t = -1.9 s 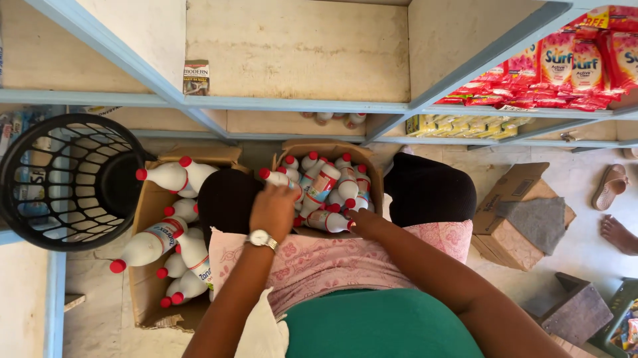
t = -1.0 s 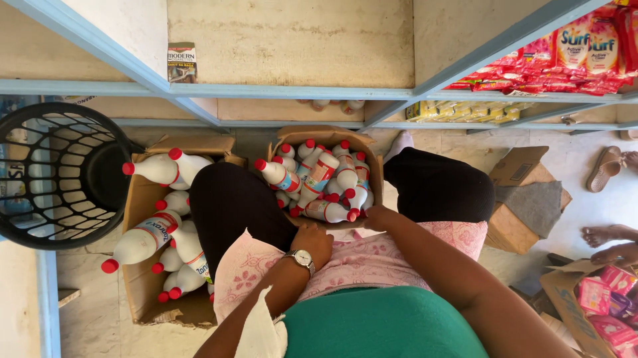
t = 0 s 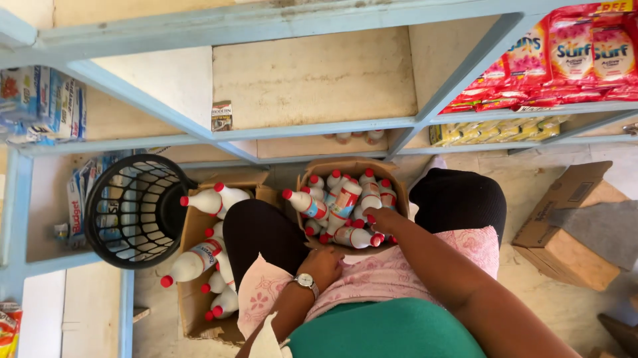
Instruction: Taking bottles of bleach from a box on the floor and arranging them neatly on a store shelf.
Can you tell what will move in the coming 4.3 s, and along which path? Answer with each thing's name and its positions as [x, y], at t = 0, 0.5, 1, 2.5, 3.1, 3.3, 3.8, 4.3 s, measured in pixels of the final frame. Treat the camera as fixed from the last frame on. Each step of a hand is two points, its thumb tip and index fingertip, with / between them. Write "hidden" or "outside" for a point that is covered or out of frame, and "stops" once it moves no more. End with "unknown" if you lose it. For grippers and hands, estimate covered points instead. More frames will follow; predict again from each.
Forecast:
small white Zonrox bleach bottle with red cap: [371, 199] [371, 200] [362, 209] [345, 216] [352, 179] [355, 155] [335, 48] outside
left hand: [340, 265]/[342, 257] [347, 266]/[351, 254] [349, 257]/[352, 241] [354, 237]/[342, 204] [342, 214]/[340, 166] [344, 199]/[338, 143] [348, 125]/[294, 58] outside
right hand: [372, 230]/[363, 213] [375, 226]/[368, 216] [364, 227]/[363, 215] [352, 246]/[357, 203] [358, 218]/[365, 160] [365, 199]/[367, 137] [339, 125]/[360, 16] outside

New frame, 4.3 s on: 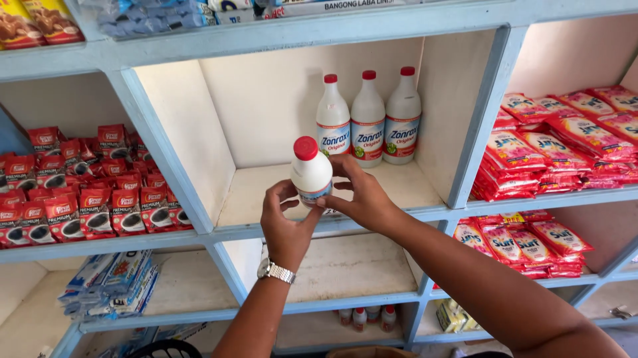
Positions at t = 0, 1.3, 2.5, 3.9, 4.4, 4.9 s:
small white Zonrox bleach bottle with red cap: [312, 176] [308, 152] [307, 137] [304, 149] stops
left hand: [324, 199]/[292, 182] [316, 185]/[293, 160] [312, 172]/[293, 147] [294, 163]/[279, 135] unknown
right hand: [320, 204]/[326, 159] [317, 173]/[323, 149] [326, 176]/[318, 157] [323, 175]/[319, 172] [399, 197]/[405, 204] outside

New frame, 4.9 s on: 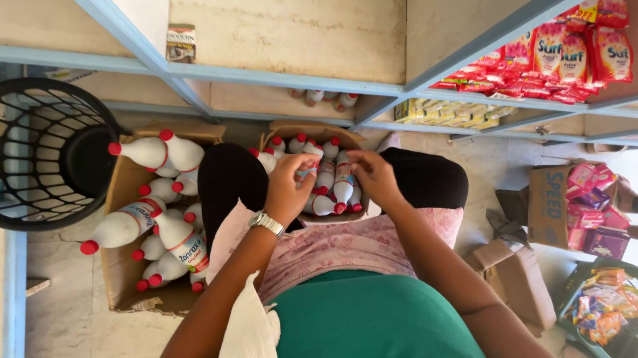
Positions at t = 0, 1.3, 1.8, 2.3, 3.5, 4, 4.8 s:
small white Zonrox bleach bottle with red cap: [321, 205] [321, 180] [324, 169] [325, 166] [339, 127] hidden hidden
left hand: [312, 172]/[315, 157] [320, 201]/[320, 172] [323, 189]/[316, 157] [331, 185]/[315, 156] [325, 153]/[304, 100] [329, 9]/outside unknown
right hand: [354, 165]/[351, 154] [327, 185]/[327, 173] [335, 172]/[339, 157] [337, 180]/[337, 155] [334, 149]/[339, 104] [349, 2]/outside outside

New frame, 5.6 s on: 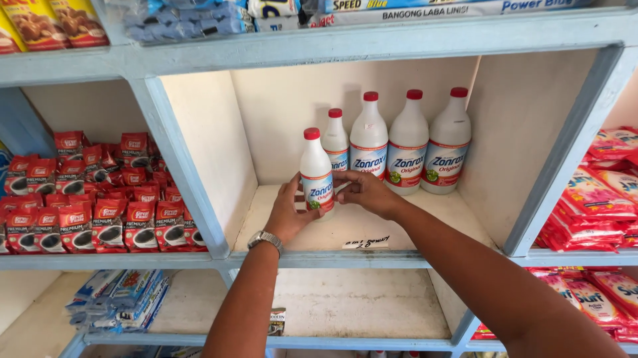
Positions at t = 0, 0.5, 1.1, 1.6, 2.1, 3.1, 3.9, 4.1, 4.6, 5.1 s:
small white Zonrox bleach bottle with red cap: [316, 173] [308, 163] [310, 159] [308, 152] [307, 151] [306, 152] [316, 160] stops
left hand: [324, 214]/[303, 171] [314, 202]/[297, 160] [312, 194]/[298, 156] [312, 192]/[295, 153] [309, 189]/[294, 153] [305, 185]/[289, 153] [314, 199]/[306, 169] [336, 285]/[338, 259] outside outside
right hand: [339, 198]/[328, 175] [335, 204]/[324, 177] [331, 211]/[322, 177] [328, 209]/[318, 187] [327, 210]/[316, 188] [325, 210]/[318, 188] [394, 200]/[389, 178] [437, 233]/[433, 209] [454, 351]/[448, 328] outside

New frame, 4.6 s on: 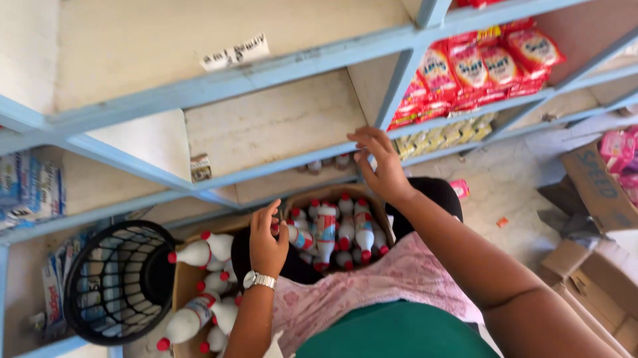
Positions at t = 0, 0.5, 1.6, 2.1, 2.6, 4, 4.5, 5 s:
small white Zonrox bleach bottle with red cap: [364, 229] [364, 229] [364, 229] [359, 225] [343, 231] [329, 227] [306, 204] [229, 132]
left hand: [283, 223]/[279, 200] [318, 248]/[323, 232] [344, 258]/[342, 249] [343, 257]/[342, 247] [342, 256]/[337, 233] [338, 243]/[318, 222] [313, 238]/[286, 201] [241, 180]/[189, 140]
right hand: [359, 156]/[351, 137] [368, 256]/[357, 242] [369, 266]/[360, 259] [358, 249]/[354, 245] [341, 234]/[339, 222] [343, 247]/[338, 218] [317, 231]/[314, 194] [246, 177]/[239, 116]

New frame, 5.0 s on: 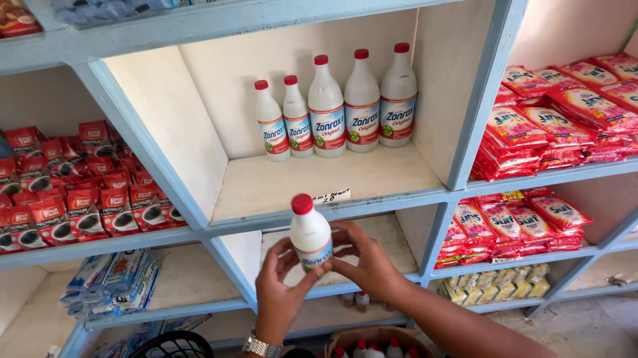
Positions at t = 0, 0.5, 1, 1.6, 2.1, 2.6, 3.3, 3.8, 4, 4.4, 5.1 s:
small white Zonrox bleach bottle with red cap: [312, 238] [264, 180] [255, 155] [247, 137] [243, 127] [242, 124] [243, 124] [243, 123] [245, 123] [247, 125] hidden
left hand: [322, 269]/[293, 238] [277, 212]/[249, 184] [263, 189]/[239, 162] [252, 170]/[230, 144] [248, 157]/[227, 131] [247, 154]/[224, 127] [244, 164]/[232, 135] [235, 159]/[230, 134] [236, 159]/[233, 133] [239, 159]/[245, 138] [312, 267]/[317, 253]
right hand: [326, 267]/[328, 227] [277, 210]/[284, 178] [267, 184]/[273, 158] [263, 182]/[268, 143] [257, 186]/[260, 151] [251, 186]/[251, 152] [253, 184]/[252, 156] [255, 188]/[252, 160] [254, 192]/[252, 168] [265, 229]/[259, 207] [394, 323]/[377, 293]

